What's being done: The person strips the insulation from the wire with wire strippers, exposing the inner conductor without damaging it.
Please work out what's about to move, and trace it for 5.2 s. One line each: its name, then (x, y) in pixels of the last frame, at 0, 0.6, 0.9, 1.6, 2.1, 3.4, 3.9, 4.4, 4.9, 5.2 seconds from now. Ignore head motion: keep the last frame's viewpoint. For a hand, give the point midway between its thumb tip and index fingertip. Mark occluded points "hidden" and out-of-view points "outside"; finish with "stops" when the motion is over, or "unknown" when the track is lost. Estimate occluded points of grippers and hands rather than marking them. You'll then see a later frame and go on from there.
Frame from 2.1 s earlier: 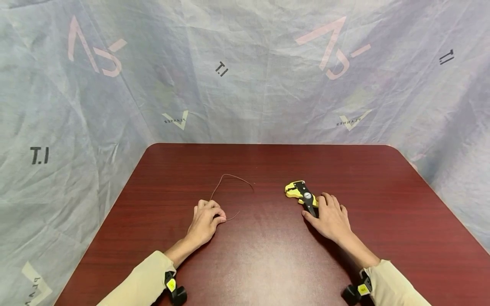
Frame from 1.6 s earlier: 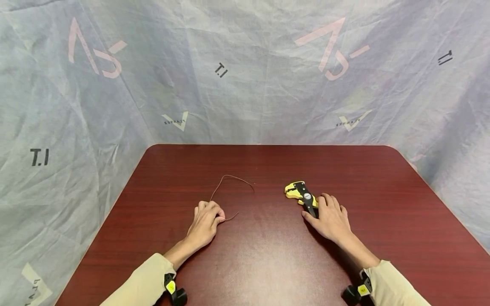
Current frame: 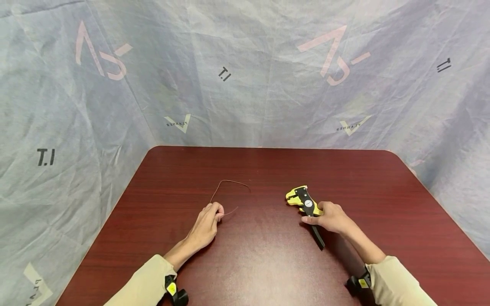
thin brown wire: (217, 187) (214, 187) (212, 188) (210, 187) (209, 187) (227, 186) (227, 187) (232, 188) (234, 200) (234, 208)
yellow and black wire stripper: (309, 206) (311, 207) (311, 207) (302, 208) (295, 199) (278, 196) (271, 195) (267, 197) (266, 199) (263, 201)
left hand: (224, 217) (221, 212) (221, 209) (221, 205) (220, 204) (225, 189) (224, 185) (229, 187) (232, 188) (234, 190)
right hand: (311, 220) (314, 222) (311, 221) (297, 220) (292, 211) (271, 214) (264, 211) (260, 215) (260, 219) (257, 222)

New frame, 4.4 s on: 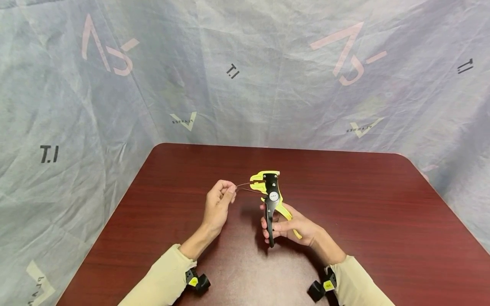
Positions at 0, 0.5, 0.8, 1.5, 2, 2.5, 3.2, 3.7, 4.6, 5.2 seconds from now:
thin brown wire: (238, 190) (240, 202) (240, 211) (240, 215) (240, 216) (240, 216) (243, 204) stops
yellow and black wire stripper: (274, 200) (273, 203) (270, 205) (270, 207) (271, 209) (272, 211) (273, 209) (272, 208) (273, 209) (280, 206)
left hand: (235, 189) (238, 190) (240, 192) (242, 195) (243, 197) (244, 199) (244, 199) (242, 198) (243, 200) (237, 199)
right hand: (266, 218) (267, 223) (264, 226) (263, 230) (265, 236) (267, 240) (268, 239) (267, 239) (270, 240) (277, 233)

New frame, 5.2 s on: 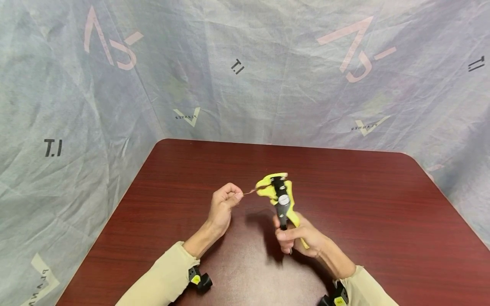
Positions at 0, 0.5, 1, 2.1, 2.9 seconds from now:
thin brown wire: (243, 201) (233, 199) (228, 197) (222, 185) (219, 182)
yellow and black wire stripper: (284, 204) (305, 196) (322, 196) (325, 204) (324, 204)
left hand: (240, 197) (225, 191) (221, 196) (231, 213) (234, 219)
right hand: (280, 232) (297, 221) (312, 219) (321, 223) (323, 218)

